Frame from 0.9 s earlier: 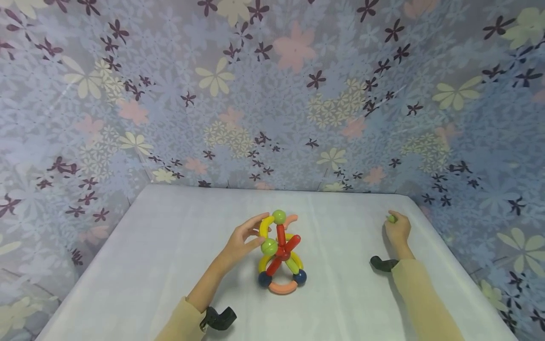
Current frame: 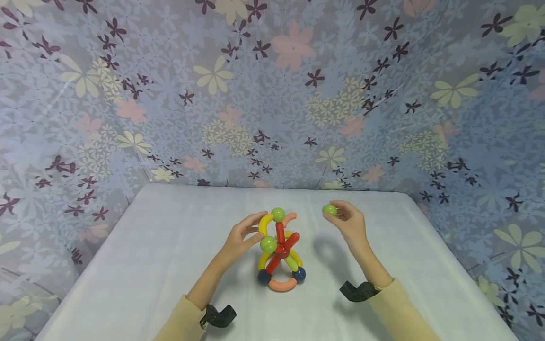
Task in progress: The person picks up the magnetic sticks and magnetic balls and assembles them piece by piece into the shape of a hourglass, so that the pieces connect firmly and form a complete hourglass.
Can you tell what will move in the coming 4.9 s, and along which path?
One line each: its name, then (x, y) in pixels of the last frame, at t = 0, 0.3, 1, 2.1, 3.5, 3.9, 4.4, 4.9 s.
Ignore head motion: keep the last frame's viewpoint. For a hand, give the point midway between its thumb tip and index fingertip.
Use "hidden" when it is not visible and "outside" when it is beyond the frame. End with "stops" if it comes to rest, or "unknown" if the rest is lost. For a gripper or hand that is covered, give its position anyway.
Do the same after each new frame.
green magnetic ball: (330, 210) (305, 223) (299, 230) (303, 233) stops
yellow curved magnetic stick: (289, 234) (289, 234) (289, 234) (289, 233) (297, 212) (296, 211) (299, 214) (299, 216)
right hand: (333, 208) (310, 221) (307, 222) (297, 229) (304, 212) stops

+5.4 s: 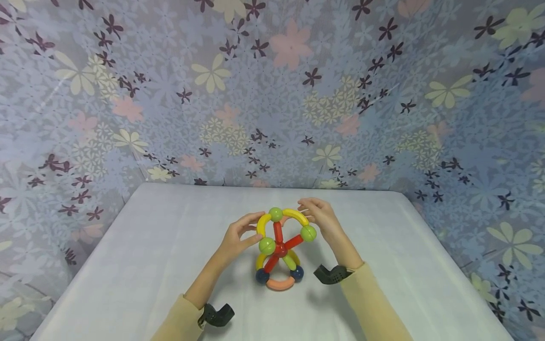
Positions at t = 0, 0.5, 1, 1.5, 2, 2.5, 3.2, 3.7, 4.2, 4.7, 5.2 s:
pink curved magnetic stick: (285, 219) (285, 219) (286, 219) (296, 223) (320, 236) (326, 244) (306, 252) (297, 250) stops
right hand: (305, 202) (299, 208) (291, 215) (303, 216) (324, 225) (330, 231) (319, 236) (312, 233) (310, 234) (313, 218) (307, 217)

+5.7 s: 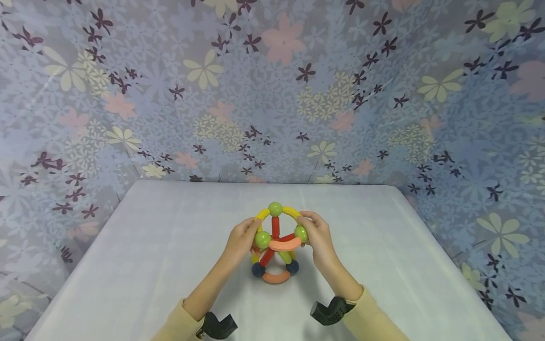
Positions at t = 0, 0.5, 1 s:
green magnetic ball: (301, 233) (297, 233) (291, 224)
pink curved magnetic stick: (286, 245) (280, 243) (273, 233)
magnetic stick and ball hourglass assembly: (276, 245) (274, 244) (269, 235)
left hand: (270, 222) (271, 217) (263, 208)

